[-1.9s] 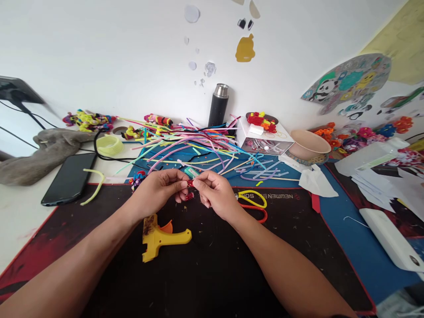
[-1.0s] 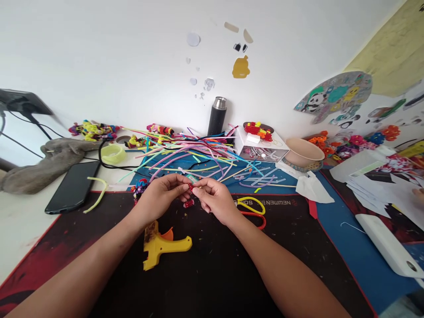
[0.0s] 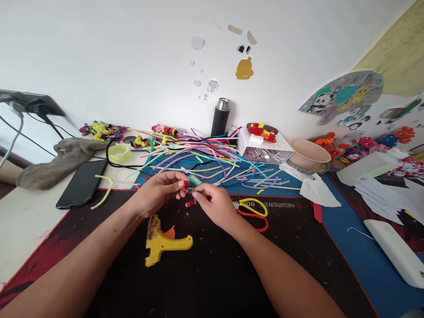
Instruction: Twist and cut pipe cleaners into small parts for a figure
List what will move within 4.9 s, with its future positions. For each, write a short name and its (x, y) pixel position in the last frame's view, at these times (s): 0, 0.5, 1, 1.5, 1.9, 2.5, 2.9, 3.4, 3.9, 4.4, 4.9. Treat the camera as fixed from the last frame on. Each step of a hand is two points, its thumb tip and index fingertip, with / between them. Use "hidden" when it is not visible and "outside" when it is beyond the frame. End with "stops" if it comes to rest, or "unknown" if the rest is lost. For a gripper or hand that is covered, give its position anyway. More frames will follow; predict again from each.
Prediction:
small red tinsel pipe cleaner coil: (190, 203) (189, 204) (192, 195) (197, 192) (197, 190) (197, 187) stops
left hand: (189, 184)/(188, 182) (188, 183)/(188, 183) (191, 186)/(189, 186) (194, 189)/(193, 190) (192, 184)/(192, 185) (188, 182)/(187, 180) (188, 183)/(188, 182) (190, 185)/(189, 184) stops
right hand: (193, 192)/(192, 195) (190, 204)/(189, 201) (192, 199)/(196, 199) (195, 194)/(198, 193) (196, 192)/(199, 192) (194, 193)/(194, 185) (197, 190)/(196, 186) stops

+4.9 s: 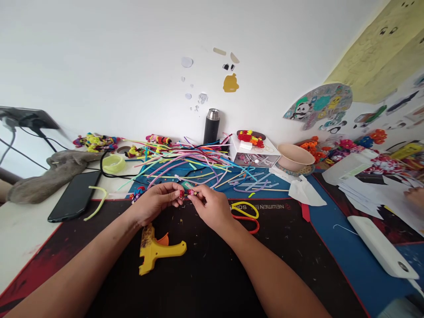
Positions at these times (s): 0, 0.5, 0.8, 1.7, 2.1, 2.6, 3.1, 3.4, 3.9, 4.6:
small red tinsel pipe cleaner coil: (182, 194) (182, 195) (180, 193) (183, 210) stops
left hand: (183, 192)/(184, 192) (184, 193)/(184, 192) (182, 192)/(183, 192) (187, 197)/(187, 197) (188, 194)/(185, 199) (190, 197)/(186, 201) (187, 195)/(185, 201) (186, 196)/(186, 200) (190, 196)/(185, 203) (189, 198)/(185, 206)
right hand: (190, 195)/(190, 192) (190, 195)/(191, 191) (191, 194)/(192, 192) (188, 193)/(190, 193) (188, 194)/(187, 193) (189, 191)/(189, 194) (187, 194)/(188, 198) stops

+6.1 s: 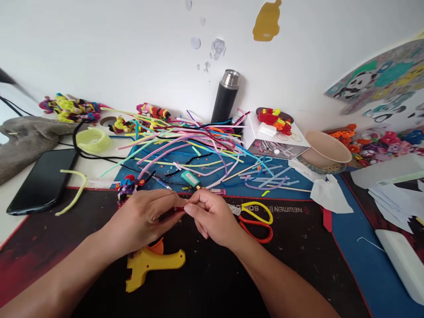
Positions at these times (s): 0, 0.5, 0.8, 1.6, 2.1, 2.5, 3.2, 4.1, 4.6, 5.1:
small red tinsel pipe cleaner coil: (184, 208) (184, 203) (181, 208) (183, 209) (185, 205) (186, 203) (185, 202) (184, 202) (184, 203) (186, 199)
left hand: (182, 208)/(185, 209) (185, 206)/(192, 202) (185, 211)/(188, 210) (181, 204)/(185, 209) (175, 211)/(186, 209) (184, 203)/(190, 202) (184, 204)/(194, 203) (182, 204)/(191, 203) (187, 205)/(195, 196) (181, 203)/(187, 200)

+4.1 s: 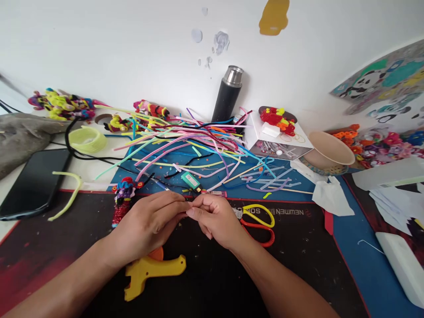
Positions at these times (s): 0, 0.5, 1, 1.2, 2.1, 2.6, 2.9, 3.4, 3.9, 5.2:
left hand: (182, 209)/(192, 208) (188, 210)/(196, 201) (181, 209)/(188, 205) (184, 211)/(191, 206) (180, 207)/(193, 207) (188, 211)/(188, 206) (191, 216)/(190, 205) (189, 216)/(189, 205) (193, 217)/(187, 211) (192, 214)/(194, 203)
right hand: (183, 209)/(191, 214) (186, 207)/(192, 212) (188, 207)/(192, 207) (187, 209)/(189, 207) (182, 206)/(190, 210) (185, 210)/(183, 211) (190, 208)/(183, 207) (189, 211)/(186, 213) (188, 212)/(190, 213) (190, 204)/(194, 208)

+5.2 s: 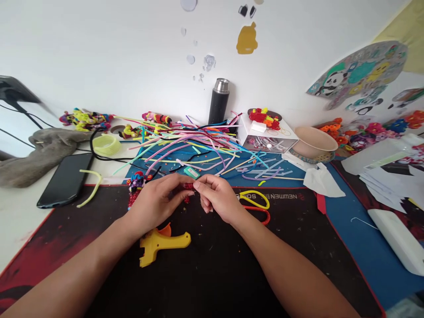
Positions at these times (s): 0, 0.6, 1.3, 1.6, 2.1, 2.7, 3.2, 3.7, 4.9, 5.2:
small red tinsel pipe cleaner coil: (186, 200) (186, 200) (186, 200) (186, 200) (187, 200) (187, 188) (189, 190) (186, 184) (188, 180) (187, 179)
left hand: (193, 191)/(195, 184) (189, 192)/(198, 188) (188, 191)/(198, 188) (181, 192)/(187, 183) (184, 196)/(187, 200) (191, 191)/(187, 194) (194, 184)/(192, 179) (194, 180)/(190, 183) (194, 178)/(189, 181) (193, 179)/(189, 180)

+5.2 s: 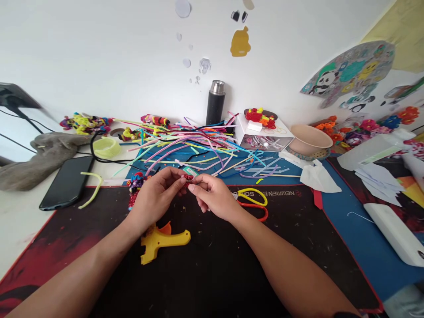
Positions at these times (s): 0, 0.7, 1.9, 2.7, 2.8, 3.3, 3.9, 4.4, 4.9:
small red tinsel pipe cleaner coil: (185, 178) (186, 178) (187, 179) (187, 197) stops
left hand: (191, 177)/(187, 179) (190, 178)/(189, 179) (189, 178)/(190, 179) (185, 192)/(185, 193) (185, 188)/(186, 187) (189, 185)/(186, 189) stops
right hand: (187, 186)/(191, 187) (189, 184)/(193, 186) (189, 181)/(194, 185) (191, 178)/(196, 183) (190, 180)/(195, 185) stops

